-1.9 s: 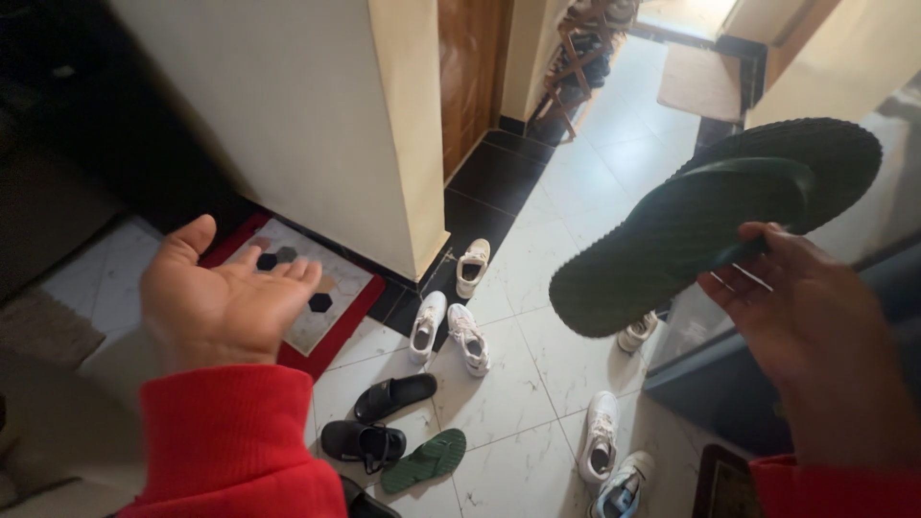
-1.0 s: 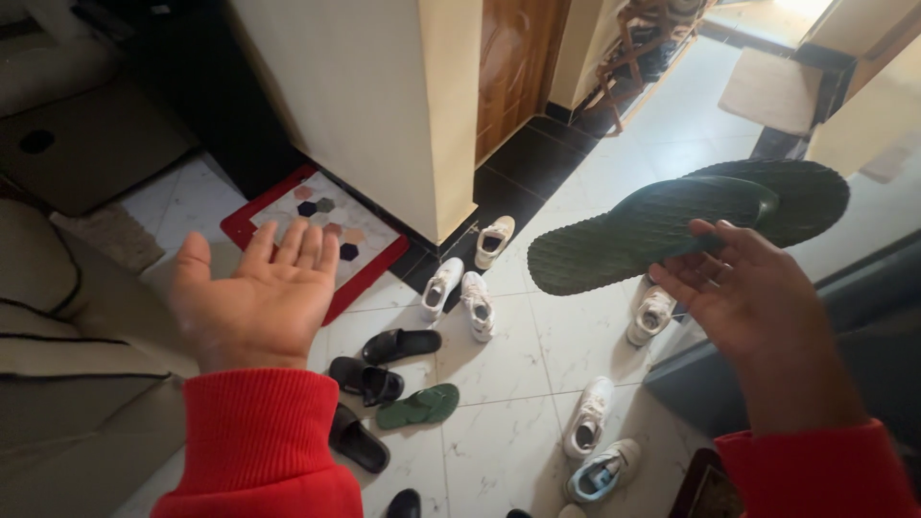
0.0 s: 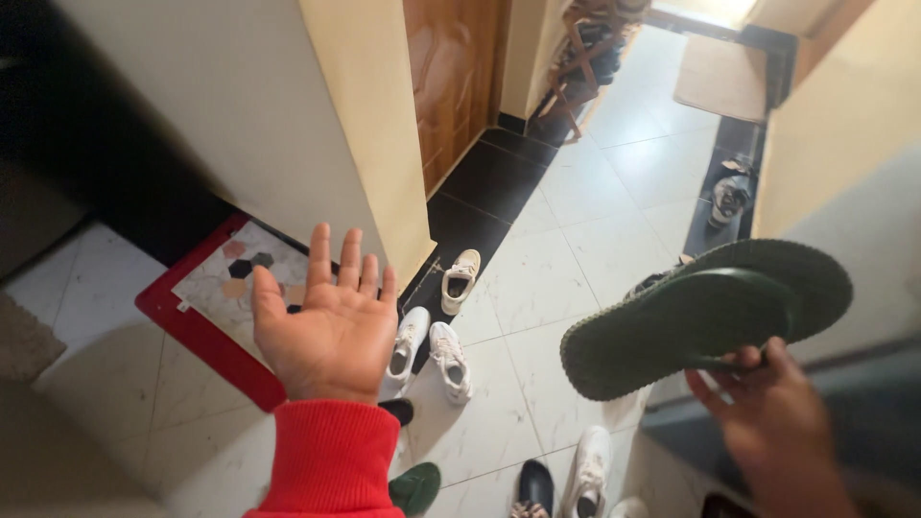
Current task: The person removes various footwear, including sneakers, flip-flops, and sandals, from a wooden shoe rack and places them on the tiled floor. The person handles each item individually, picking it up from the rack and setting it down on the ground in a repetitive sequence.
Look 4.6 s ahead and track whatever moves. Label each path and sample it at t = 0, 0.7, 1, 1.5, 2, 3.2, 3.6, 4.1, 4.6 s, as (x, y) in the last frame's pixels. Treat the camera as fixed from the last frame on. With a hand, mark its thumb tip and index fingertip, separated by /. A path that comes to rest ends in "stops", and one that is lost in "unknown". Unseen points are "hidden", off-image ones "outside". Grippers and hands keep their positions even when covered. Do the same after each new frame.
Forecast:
green flip-flop: (708, 317) (614, 236) (570, 228) (529, 267) (520, 260) (514, 261) (514, 261) (514, 261) hidden
left hand: (256, 265)/(331, 219) (429, 224)/(470, 195) (428, 234)/(459, 209) (452, 240)/(464, 226) (464, 196)/(475, 181) (484, 198)/(489, 190) (482, 202)/(486, 200) (460, 171)/(472, 179) (556, 8)/(570, 11)
right hand: (777, 334)/(755, 348) (647, 270)/(635, 279) (602, 259)/(593, 266) (555, 267)/(546, 278) (530, 261)/(525, 269) (542, 243)/(539, 253) (584, 214)/(558, 214) (651, 170)/(613, 158) outside

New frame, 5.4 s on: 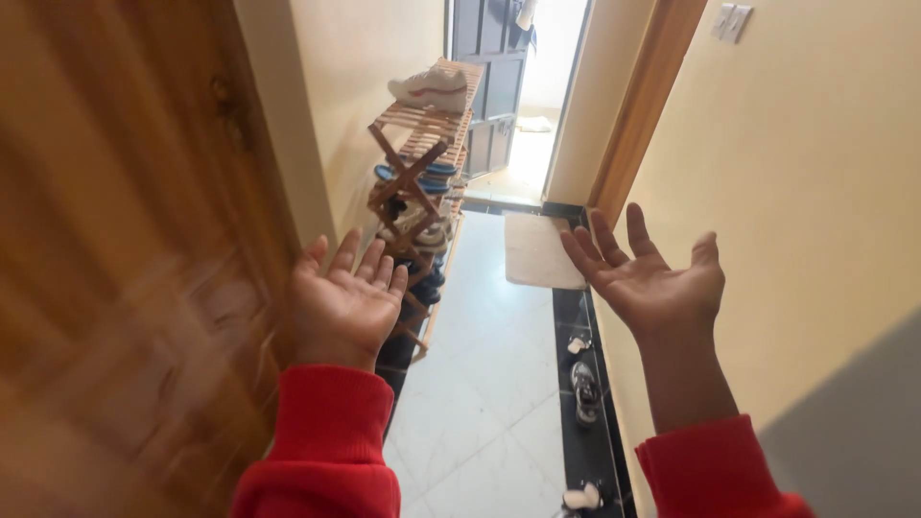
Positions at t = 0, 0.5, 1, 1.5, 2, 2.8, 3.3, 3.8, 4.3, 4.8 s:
left hand: (323, 239)/(362, 227) (364, 134)/(385, 133) (477, 78)/(491, 80) (502, 65)/(507, 63) (485, 46)/(488, 43) (465, 45)/(460, 42) (496, 65)/(479, 65) (493, 60)/(472, 65) (479, 68)/(470, 64) (495, 80)/(486, 79)
right hand: (713, 237)/(632, 207) (598, 134)/(594, 126) (611, 109)/(607, 106) (613, 59)/(599, 63) (579, 39)/(555, 37) (527, 35)/(516, 30) (512, 41)/(505, 35) (523, 51)/(513, 43) (540, 48)/(530, 44) (524, 55)/(523, 49)

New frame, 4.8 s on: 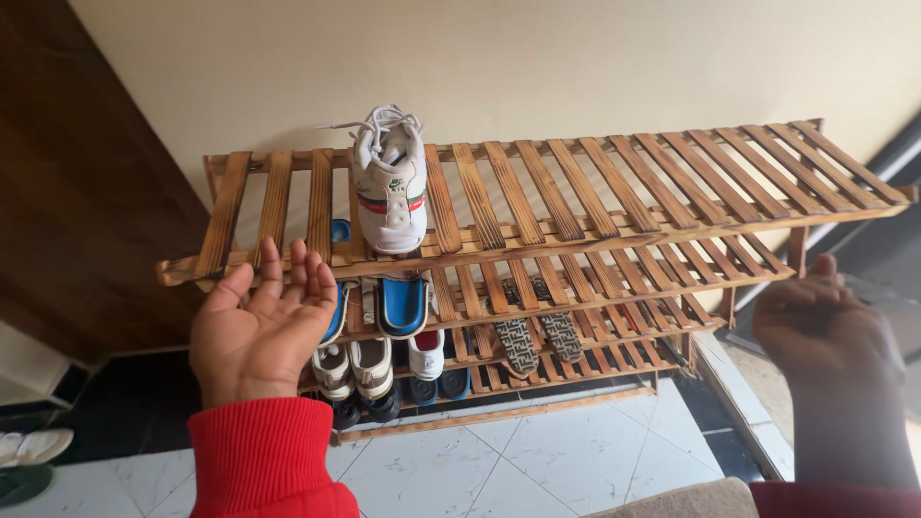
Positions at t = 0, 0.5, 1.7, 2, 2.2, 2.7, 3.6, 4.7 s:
white sneaker with red and green stripe: (389, 180) (389, 180) (389, 180) (389, 180) (392, 187) (402, 186) (431, 181) (25, 450)
left hand: (244, 264)/(272, 243) (232, 330)/(284, 323) (199, 125)/(249, 132) (193, 104)/(243, 111) (198, 106)/(246, 110) (156, 112)/(204, 114) (161, 86)/(203, 88) (172, 150)/(217, 176)
right hand: (834, 280)/(831, 264) (731, 263)/(719, 258) (470, 134)/(476, 144) (341, 151)/(396, 143) (332, 188)/(379, 161) (355, 212)/(388, 176) (384, 208)/(411, 197) outside

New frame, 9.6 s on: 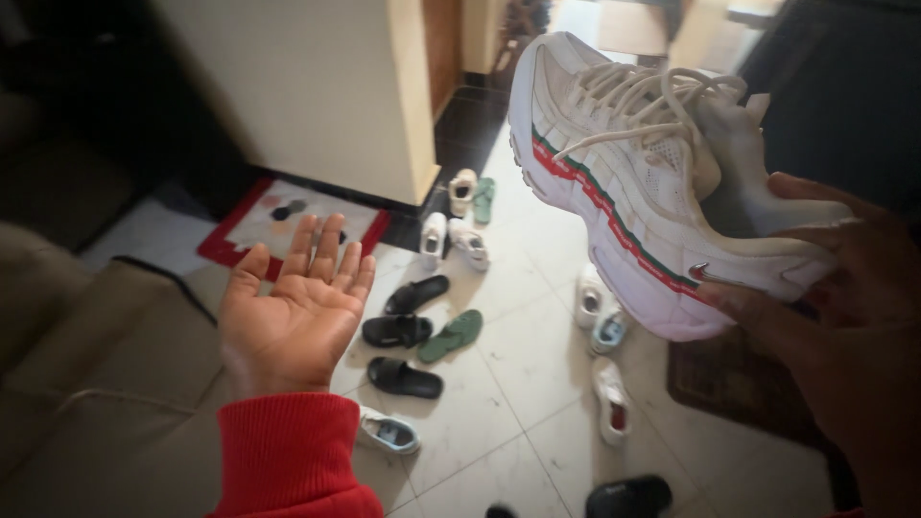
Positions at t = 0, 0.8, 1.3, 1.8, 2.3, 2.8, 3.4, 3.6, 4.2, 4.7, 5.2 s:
white sneaker with red and green stripe: (666, 187) outside outside (311, 492) (352, 375) (365, 409) (379, 415) stops
left hand: (262, 251)/(313, 215) (284, 357)/(379, 286) outside/(212, 412) (103, 508)/(213, 408) (273, 421)/(296, 380) (275, 431)/(292, 387) (282, 429)/(300, 387) (285, 428)/(303, 386) (288, 424)/(305, 384) (295, 415)/(314, 376) (316, 408)/(322, 401)
right hand: (709, 293)/(767, 195) (855, 343)/(887, 274) (661, 422)/(681, 366) (476, 434)/(492, 411) (408, 393)/(413, 374) (396, 395)/(393, 377) (420, 411)/(419, 390) (412, 413)/(412, 392) (428, 399)/(430, 389) (430, 384)/(426, 383) (444, 347)/(434, 355)

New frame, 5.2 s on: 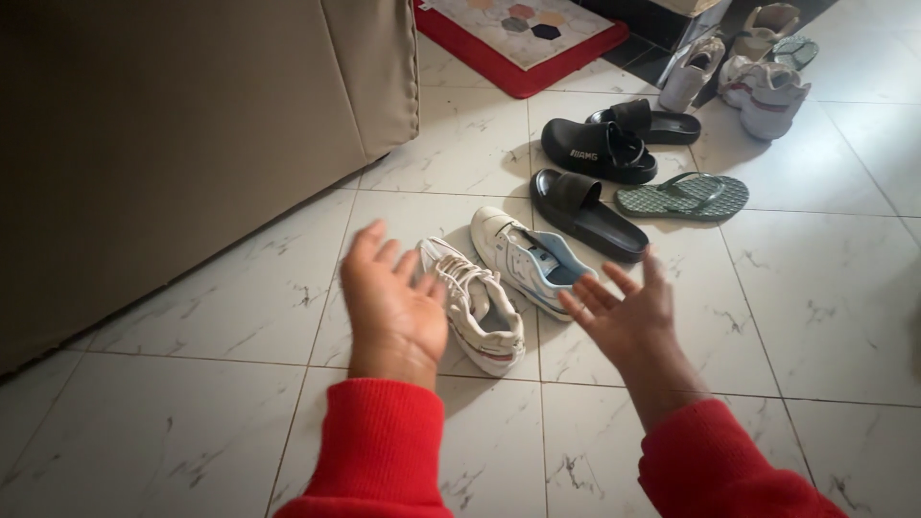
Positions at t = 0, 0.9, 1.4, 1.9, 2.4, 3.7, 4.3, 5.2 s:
left hand: (376, 225)/(389, 239) (461, 119)/(523, 116) unknown
right hand: (651, 255)/(603, 271) (867, 143)/(689, 122) unknown

